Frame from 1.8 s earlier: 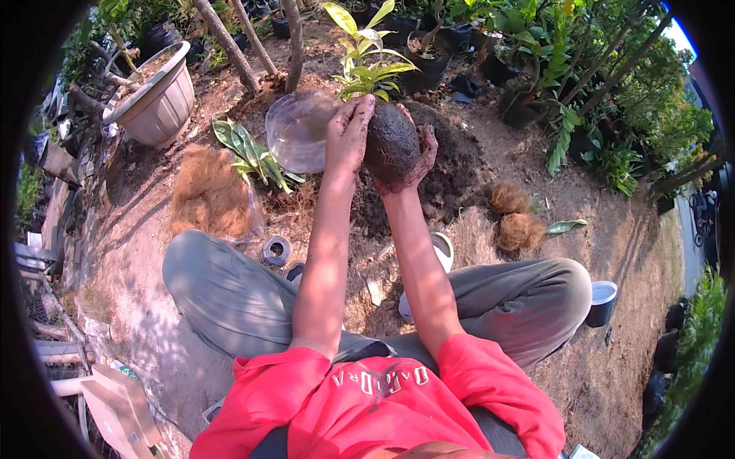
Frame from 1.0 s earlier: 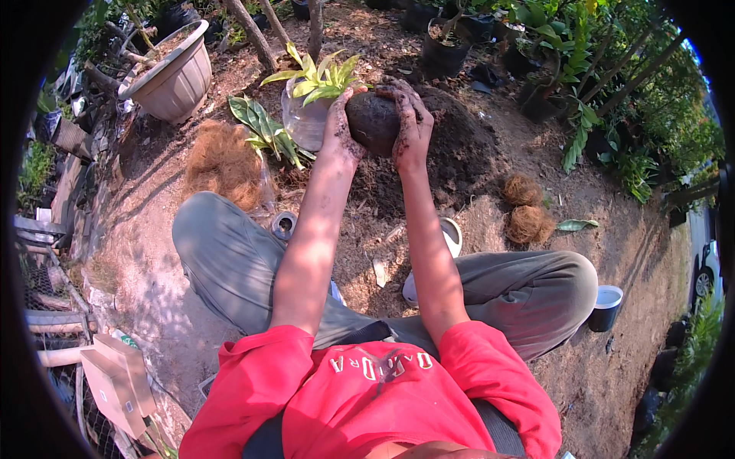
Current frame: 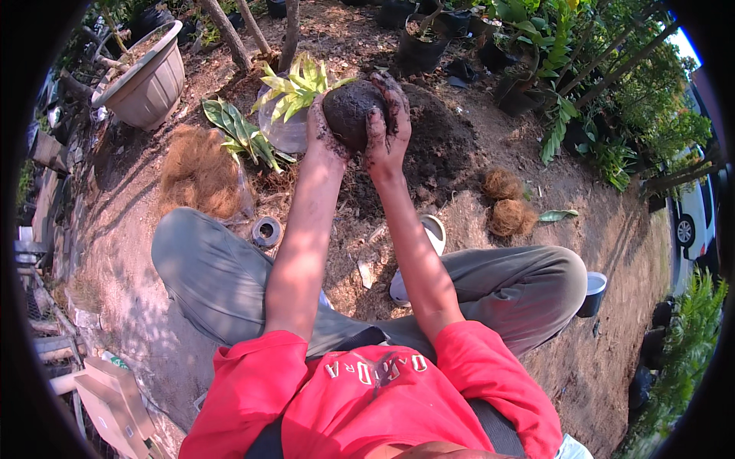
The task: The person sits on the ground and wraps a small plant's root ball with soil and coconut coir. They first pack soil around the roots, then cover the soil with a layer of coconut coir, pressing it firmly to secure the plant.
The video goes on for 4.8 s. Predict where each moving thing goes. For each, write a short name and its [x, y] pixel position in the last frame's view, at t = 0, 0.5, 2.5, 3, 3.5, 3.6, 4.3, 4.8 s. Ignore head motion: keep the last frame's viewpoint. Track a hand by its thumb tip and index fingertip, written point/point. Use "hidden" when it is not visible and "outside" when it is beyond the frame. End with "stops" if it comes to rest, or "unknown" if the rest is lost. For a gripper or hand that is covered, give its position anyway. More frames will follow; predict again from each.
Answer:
small leafy plant with soil root ball: [350, 111] [391, 103] [363, 102] [354, 109] [370, 106] [353, 107] [362, 101] [344, 101]
left hand: [328, 89]/[352, 85] [348, 66]/[358, 65] [341, 79]/[361, 74] [341, 85]/[363, 80] [331, 73]/[363, 73] [327, 77]/[359, 71] [323, 78]/[353, 77] [319, 83]/[352, 76]
right hand: [373, 112]/[376, 87] [434, 97]/[411, 76] [387, 96]/[382, 80] [371, 109]/[374, 90] [414, 91]/[398, 72] [390, 93]/[384, 71] [381, 101]/[388, 85] [358, 108]/[369, 84]

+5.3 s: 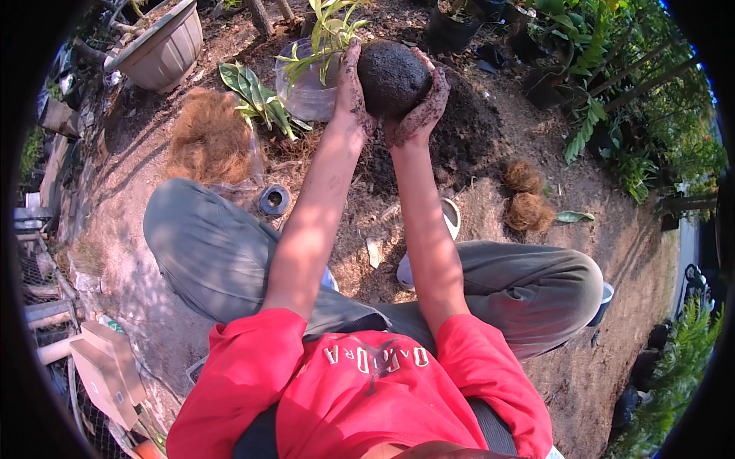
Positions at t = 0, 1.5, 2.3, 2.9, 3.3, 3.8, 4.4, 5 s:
small leafy plant with soil root ball: [392, 78] [396, 81] [365, 80] [380, 70] [375, 69] [399, 66] [382, 77] [398, 83]
left hand: [347, 46]/[374, 51] [371, 50]/[385, 49] [345, 60]/[372, 57] [344, 46]/[381, 40] [347, 45]/[376, 43] [350, 47]/[386, 38] [347, 58]/[372, 50] [357, 59]/[392, 52]
right hand: [432, 66]/[415, 50] [427, 69]/[414, 57] [376, 80]/[384, 62] [404, 73]/[416, 45] [384, 77]/[397, 52] [426, 62]/[431, 37] [401, 55]/[426, 43] [434, 67]/[438, 51]

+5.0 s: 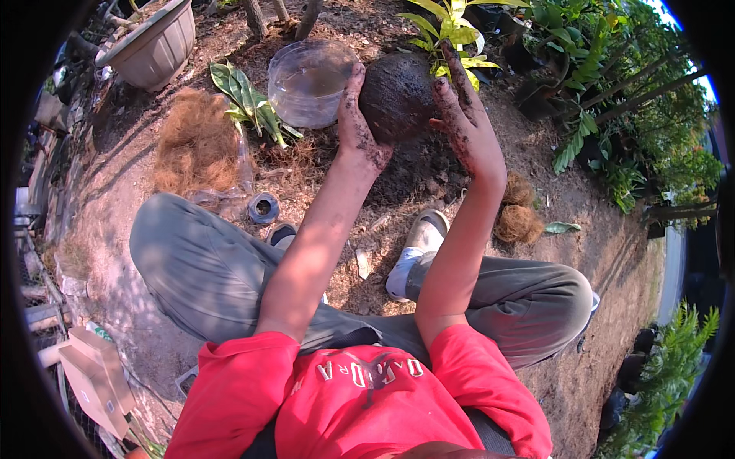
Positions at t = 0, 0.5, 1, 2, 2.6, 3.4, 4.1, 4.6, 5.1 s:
small leafy plant with soil root ball: [399, 96] [408, 108] [395, 108] [365, 95] [415, 91] [413, 92] [413, 99] [387, 92] [408, 91]
left hand: [356, 68]/[393, 63] [383, 74]/[400, 72] [366, 72]/[388, 70] [333, 63]/[371, 56] [355, 39]/[395, 47] [361, 48]/[394, 53] [391, 64]/[386, 58] [362, 64]/[371, 61] [356, 67]/[371, 54]
right hand: [438, 83]/[441, 64] [435, 76]/[425, 64] [424, 76]/[410, 69] [401, 77]/[402, 66] [467, 87]/[444, 60] [459, 87]/[443, 66] [441, 90]/[430, 74] [386, 83]/[398, 66] [449, 87]/[425, 64]

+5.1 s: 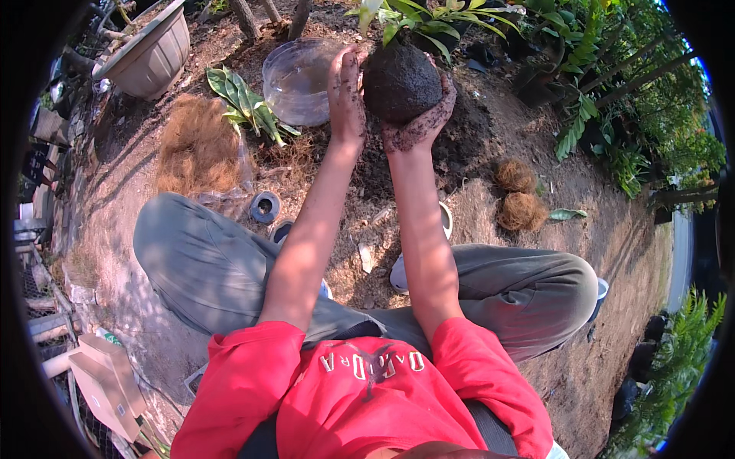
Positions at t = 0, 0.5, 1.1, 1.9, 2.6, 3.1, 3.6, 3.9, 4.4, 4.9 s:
small leafy plant with soil root ball: [401, 81] [382, 86] [369, 86] [406, 113] [383, 109] [391, 99] [401, 103] [395, 102] [393, 96] [405, 102]
left hand: [348, 61]/[363, 48] [340, 57]/[369, 52] [331, 63]/[363, 55] [392, 85]/[387, 74] [363, 98]/[379, 89] [368, 86]/[379, 79] [387, 82]/[397, 82] [371, 94]/[383, 92] [374, 90]/[392, 86] [372, 90]/[387, 86]
right hand: [442, 76]/[417, 54] [422, 70]/[404, 55] [397, 69]/[387, 51] [431, 110]/[411, 92] [399, 100]/[408, 89] [388, 99]/[400, 83] [424, 90]/[422, 81] [396, 98]/[405, 87] [398, 89]/[410, 78] [438, 95]/[425, 85]

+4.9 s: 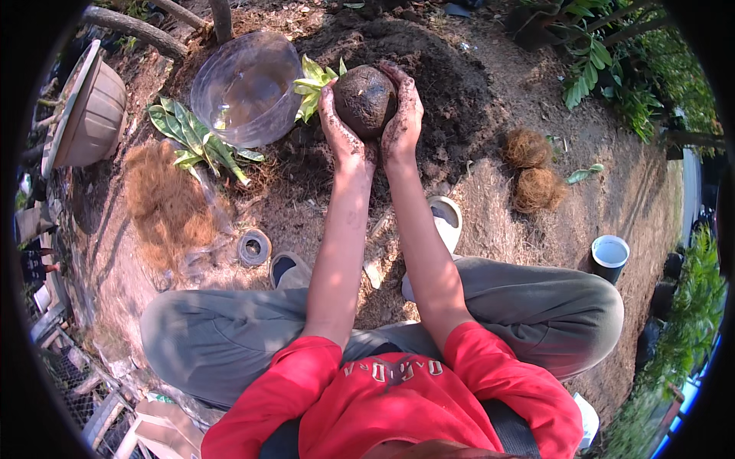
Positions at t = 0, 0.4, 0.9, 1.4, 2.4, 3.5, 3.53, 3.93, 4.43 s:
small leafy plant with soil root ball: [364, 99] [361, 101] [397, 121] [375, 106] [357, 110] [353, 123] stops
left hand: [316, 93]/[335, 78] [318, 89]/[328, 78] [395, 116]/[382, 92] [343, 97]/[352, 82] [359, 107]/[344, 99] [315, 142]/[312, 135] [304, 142]/[302, 136] [147, 203]/[142, 201] [144, 201]/[126, 211]
right hand: [406, 79]/[385, 65] [414, 79]/[380, 65] [428, 108]/[398, 93] [430, 92]/[416, 78] [376, 110]/[379, 102] [359, 121]/[368, 100] [355, 121]/[364, 101] [301, 162]/[300, 148] [304, 166]/[299, 155]

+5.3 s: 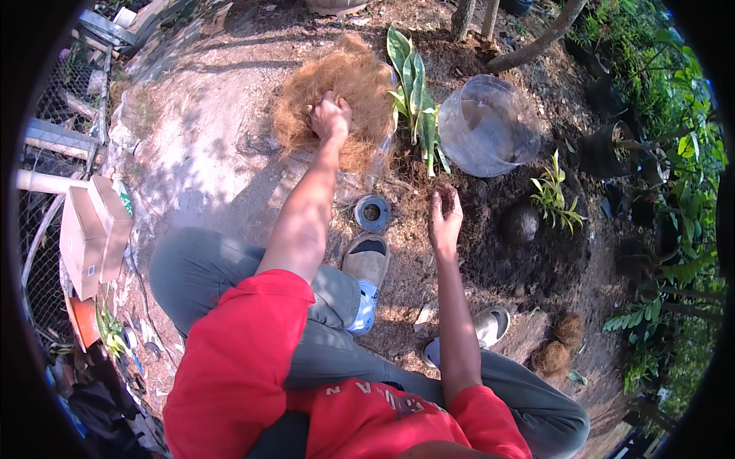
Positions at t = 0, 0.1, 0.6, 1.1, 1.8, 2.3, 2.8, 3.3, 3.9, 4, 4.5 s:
loose pile of brown coconut coir: [334, 101] [335, 100] [356, 99] [357, 103] [352, 96] [345, 98] [339, 98] [340, 102] [339, 102] [349, 100] [349, 101]
left hand: [342, 103]/[333, 99] [349, 103]/[338, 98] [393, 132]/[368, 108] [371, 107]/[362, 110] [325, 124]/[289, 110] [326, 125]/[309, 121] [322, 125]/[288, 125] [324, 134]/[287, 136] [345, 118]/[324, 103] [347, 120]/[328, 107] [372, 141]/[364, 132]
right hand: [435, 193]/[438, 185] [418, 180]/[423, 170] [418, 105]/[421, 101] [424, 114]/[432, 107] [407, 88]/[425, 94] [385, 121]/[402, 114] [360, 128]/[388, 124] [384, 109]/[387, 111] [392, 122]/[394, 119] [406, 119]/[406, 117] [413, 115]/[407, 113]

